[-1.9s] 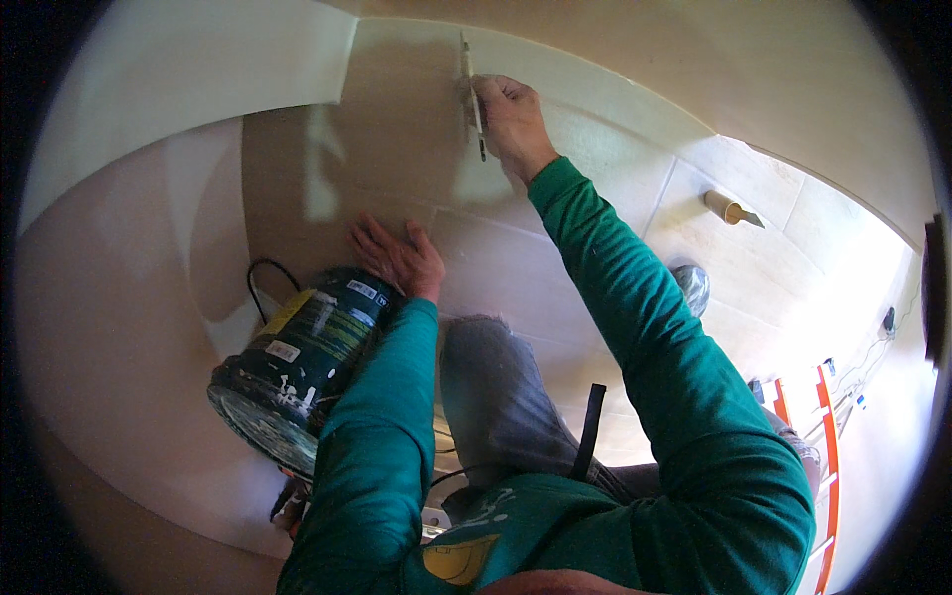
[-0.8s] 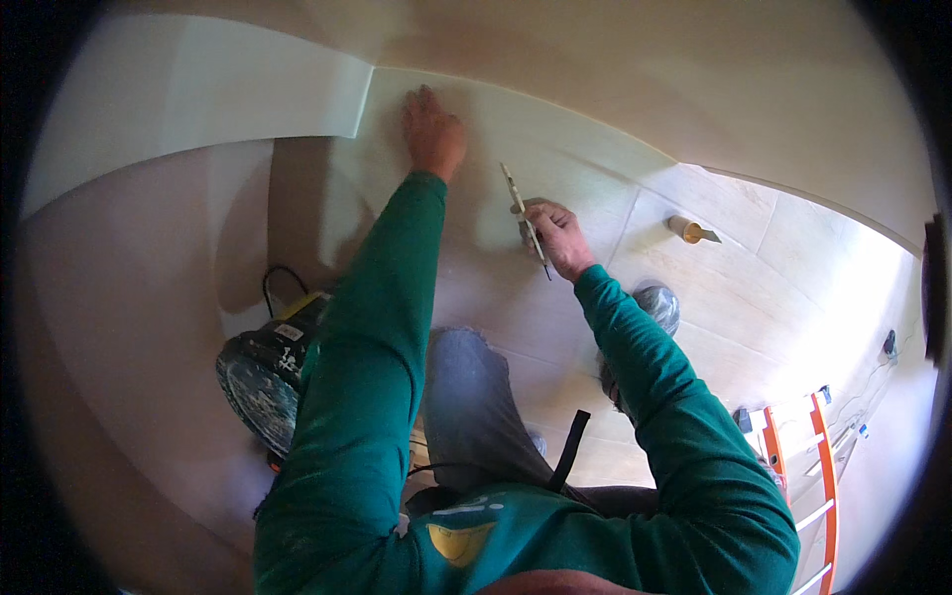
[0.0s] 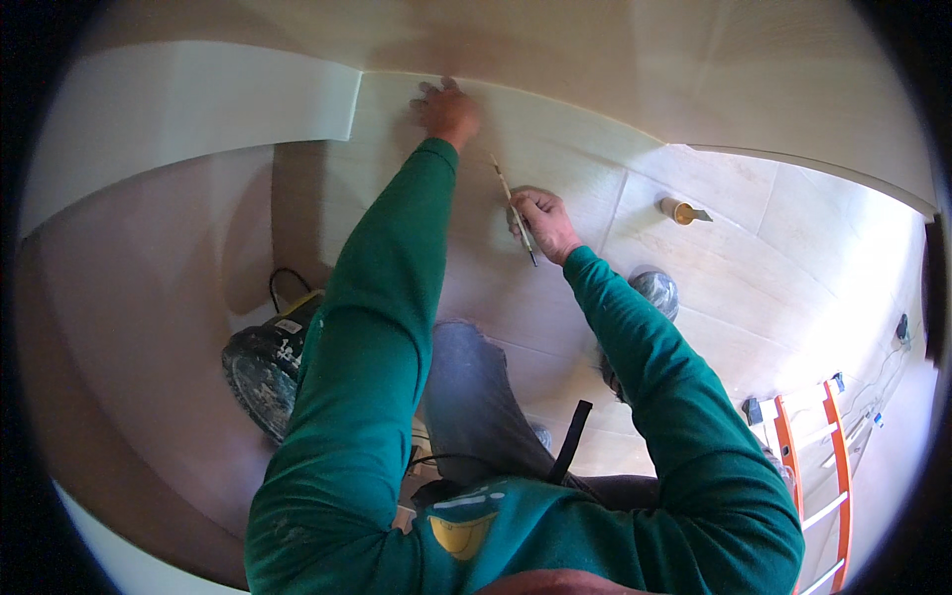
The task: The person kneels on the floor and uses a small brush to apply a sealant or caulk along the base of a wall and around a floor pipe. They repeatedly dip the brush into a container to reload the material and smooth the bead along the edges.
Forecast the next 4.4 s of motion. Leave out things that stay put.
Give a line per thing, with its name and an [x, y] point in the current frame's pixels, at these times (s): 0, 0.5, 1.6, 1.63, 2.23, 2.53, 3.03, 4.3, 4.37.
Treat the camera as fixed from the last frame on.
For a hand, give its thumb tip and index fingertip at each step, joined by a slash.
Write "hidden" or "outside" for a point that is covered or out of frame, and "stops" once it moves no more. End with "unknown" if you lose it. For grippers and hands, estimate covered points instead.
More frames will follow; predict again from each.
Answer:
thin white-handled paintbrush: [515, 213] [545, 233] [734, 311] [739, 314] [776, 425] [615, 445] [616, 356] [536, 319] [539, 322]
left hand: [460, 102]/[443, 79] [448, 308]/[418, 284] [500, 465]/[466, 447] [502, 464]/[468, 445] [549, 479]/[524, 453] [536, 453]/[500, 423] [514, 417]/[475, 391] [456, 556]/[449, 536] [445, 556]/[438, 536]
right hand: [515, 198]/[508, 208] [539, 227]/[544, 232] [729, 313]/[739, 305] [733, 314]/[742, 307] [768, 439]/[770, 413] [631, 461]/[635, 438] [642, 357]/[633, 334] [551, 325]/[552, 313] [554, 328]/[554, 314]

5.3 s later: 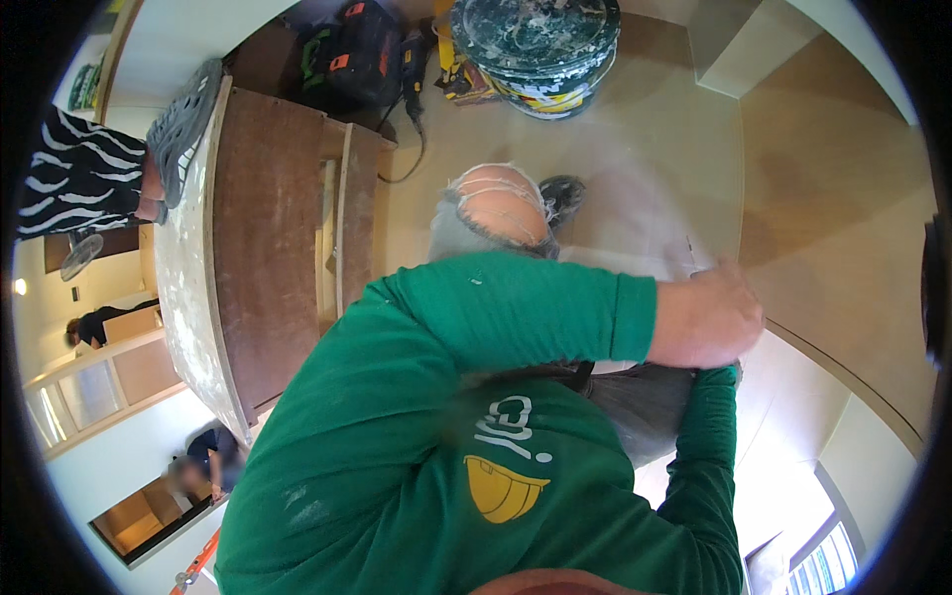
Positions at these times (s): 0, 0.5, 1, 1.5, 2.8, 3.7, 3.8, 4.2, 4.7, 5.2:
thin white-handled paintbrush: [695, 259] [660, 234] [664, 238] [694, 274] [688, 275] [702, 244] [701, 229] [672, 228] [696, 219] [730, 240]
left hand: [726, 344]/[725, 322] [676, 317]/[686, 283] [669, 319]/[684, 278] [452, 97]/[460, 104] [420, 109]/[422, 106] [521, 5]/[521, 2] [580, 52]/[578, 43] [601, 155]/[600, 149] [623, 142]/[617, 140] [670, 198]/[663, 192]
right hand: [704, 284]/[705, 279] [659, 247]/[658, 248] [665, 250]/[664, 251] [693, 286]/[693, 287] [688, 287]/[687, 288] [696, 259]/[693, 252] [692, 248]/[690, 241] [669, 238]/[661, 222] [689, 233]/[680, 232] [720, 243]/[715, 237]

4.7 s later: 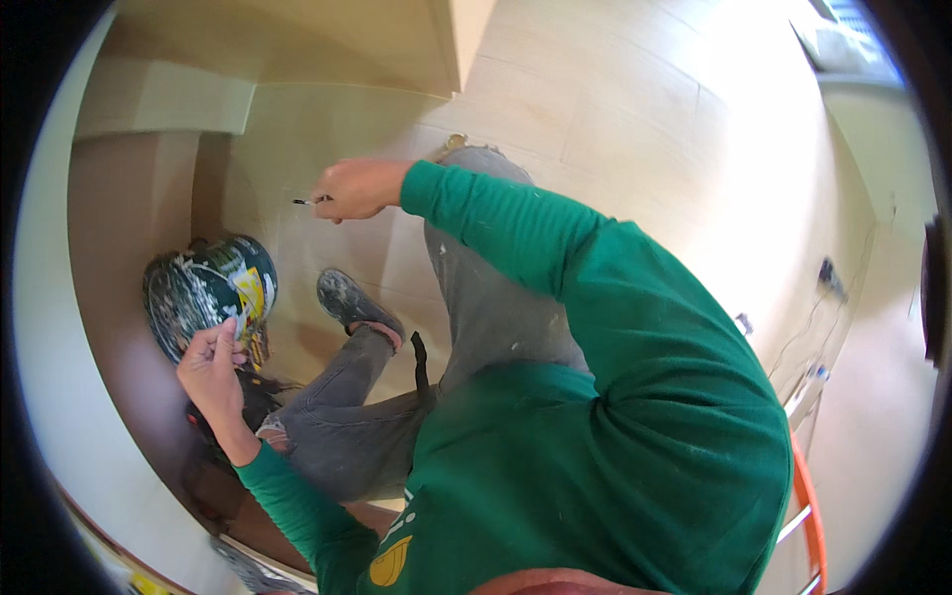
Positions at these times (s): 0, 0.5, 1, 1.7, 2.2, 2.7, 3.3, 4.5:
thin white-handled paintbrush: [311, 202] [324, 164] [300, 186] [474, 108] [460, 109] [487, 111] [297, 191] [304, 182]
small cup of sealant with a blade in it: [454, 143] [454, 143] [454, 143] [454, 143] [454, 143] hidden hidden [293, 219]
left hand: [228, 323]/[231, 322] [269, 270]/[269, 272] [277, 291]/[278, 289] [239, 335]/[215, 298] [244, 325]/[219, 288] [276, 348]/[229, 293] [252, 340]/[241, 305] [238, 351]/[226, 312]
right hand: [321, 217]/[331, 214] [323, 185]/[326, 181] [297, 189]/[293, 184] [488, 108]/[484, 108] [456, 120]/[460, 107] [462, 137]/[463, 121] [304, 224]/[294, 212] [294, 216]/[297, 200]

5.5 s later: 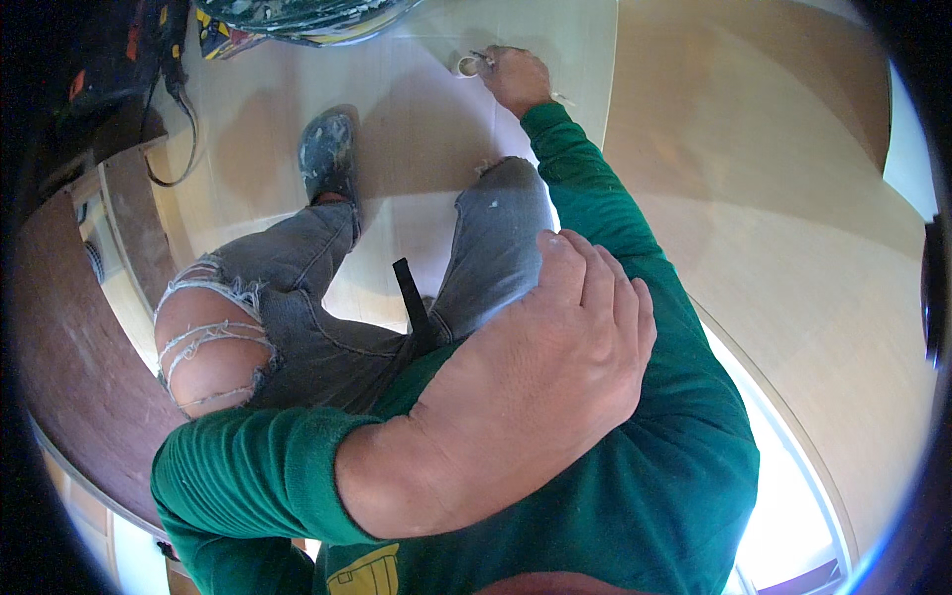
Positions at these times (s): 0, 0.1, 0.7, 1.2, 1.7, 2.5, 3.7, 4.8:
thin white-handled paintbrush: [521, 77] [520, 76] [548, 31] [517, 67] [496, 76] [508, 77] [522, 101] [527, 101]
left hand: [587, 338]/[608, 277] [586, 337]/[608, 277] [582, 337]/[602, 279] [580, 332]/[603, 275] [577, 329]/[597, 274] [578, 325]/[596, 268] [572, 326]/[590, 270] [571, 325]/[590, 268]
right hand: [477, 63]/[487, 57] [478, 60]/[489, 55] [529, 32]/[531, 32] [511, 61]/[510, 60] [482, 71]/[486, 67] [506, 74]/[507, 74] [521, 96]/[515, 94] [547, 101]/[532, 99]

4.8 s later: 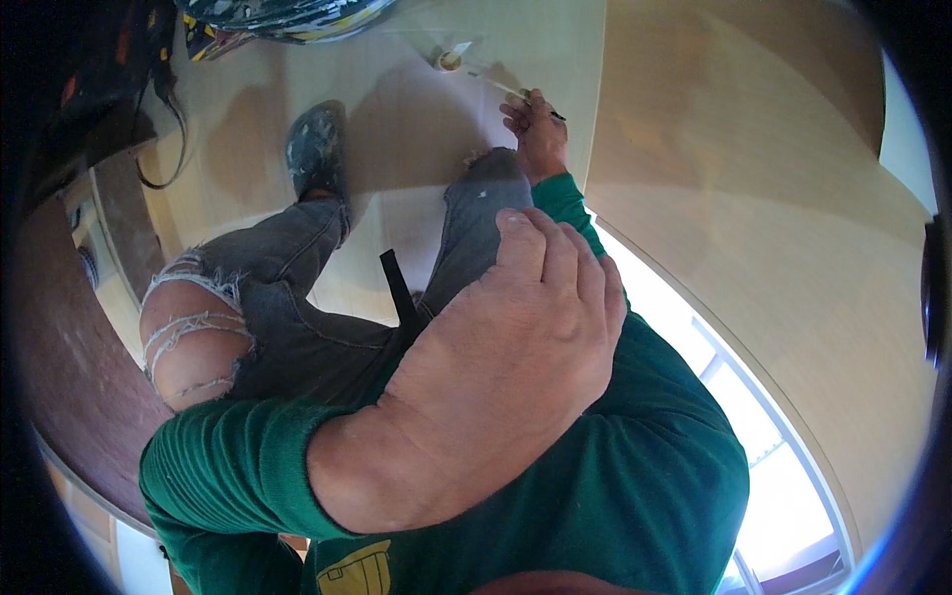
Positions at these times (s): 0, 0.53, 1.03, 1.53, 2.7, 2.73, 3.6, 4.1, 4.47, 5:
thin white-handled paintbrush: [515, 94] [533, 122] [577, 189] [567, 180] stops
left hand: [555, 318]/[575, 259] [518, 333]/[588, 257] [516, 326]/[596, 256] [506, 317]/[591, 247] [500, 318]/[583, 248] [499, 319]/[583, 248] [506, 310]/[586, 241] [506, 310]/[587, 241] unknown
right hand: [536, 93]/[520, 91] [562, 142]/[550, 134] [572, 208]/[564, 197] [557, 186]/[558, 187] [566, 186]/[560, 187] [566, 186]/[560, 186] [558, 188]/[557, 184] [557, 191]/[557, 187] [567, 185]/[561, 187] [564, 188]/[559, 190]

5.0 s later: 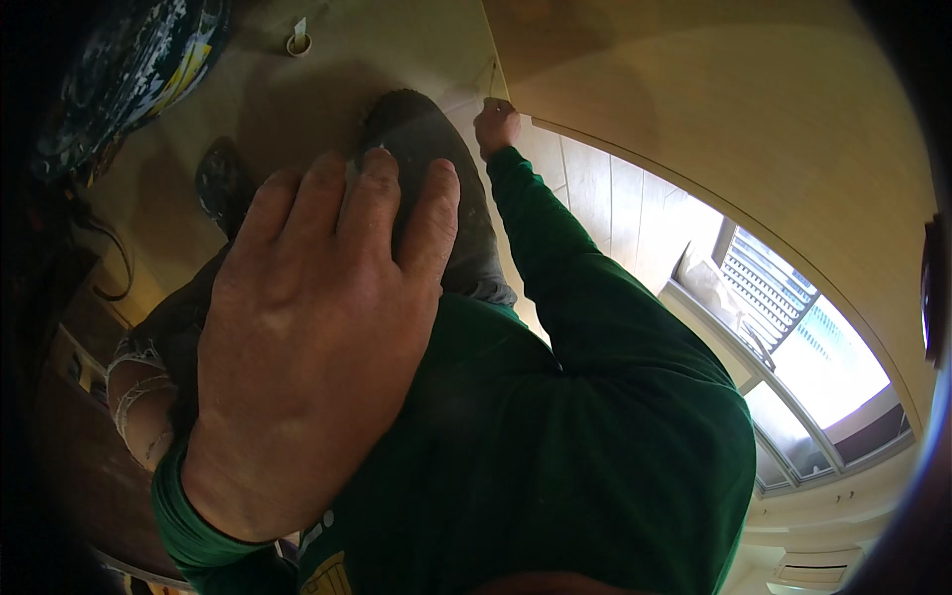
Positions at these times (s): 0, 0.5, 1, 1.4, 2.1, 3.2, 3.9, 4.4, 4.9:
thin white-handled paintbrush: [492, 92] [495, 99] [496, 102] [503, 123] [506, 131] [434, 52] [327, 62] [346, 52] [358, 68]
right hand: [487, 102]/[485, 106] [489, 107]/[486, 110] [487, 115]/[488, 112] [490, 138]/[493, 136] [499, 139]/[497, 140] [450, 88]/[424, 89] [472, 88]/[481, 54] [477, 75]/[485, 45] [487, 86]/[491, 60]

